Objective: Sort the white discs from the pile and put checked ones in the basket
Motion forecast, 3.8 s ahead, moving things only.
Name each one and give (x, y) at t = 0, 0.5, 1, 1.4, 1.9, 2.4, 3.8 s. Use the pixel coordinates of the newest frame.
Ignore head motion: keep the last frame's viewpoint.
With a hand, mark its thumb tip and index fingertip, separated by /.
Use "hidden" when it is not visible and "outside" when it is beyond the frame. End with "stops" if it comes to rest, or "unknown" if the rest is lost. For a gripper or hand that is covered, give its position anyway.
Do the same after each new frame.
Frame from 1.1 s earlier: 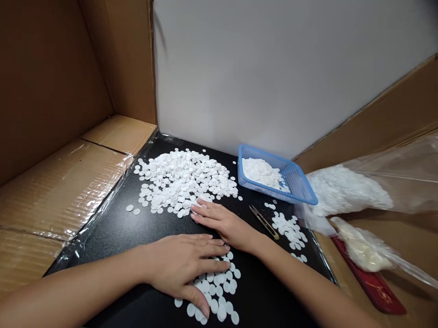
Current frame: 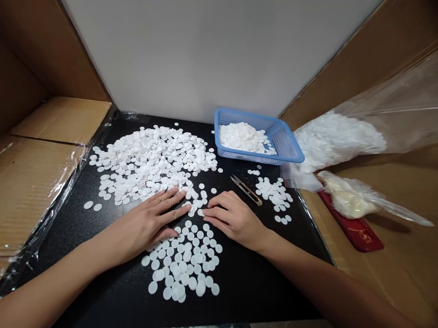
white disc: (201, 212) (205, 216) (207, 227) stops
white disc: (192, 213) (192, 213) (192, 213) (192, 213) (192, 213) (191, 214) (209, 218)
left hand: (179, 231)/(194, 206) (178, 231)/(190, 215) (177, 223)/(187, 206) (176, 219)/(187, 215) (171, 211)/(174, 215) (179, 217)/(178, 218) (187, 212)/(187, 213)
right hand: (206, 216)/(203, 216) (207, 214)/(205, 215) (210, 216)/(200, 219) (211, 209)/(209, 212) (208, 216)/(207, 220) (196, 210)/(194, 212) (213, 213)/(208, 212)

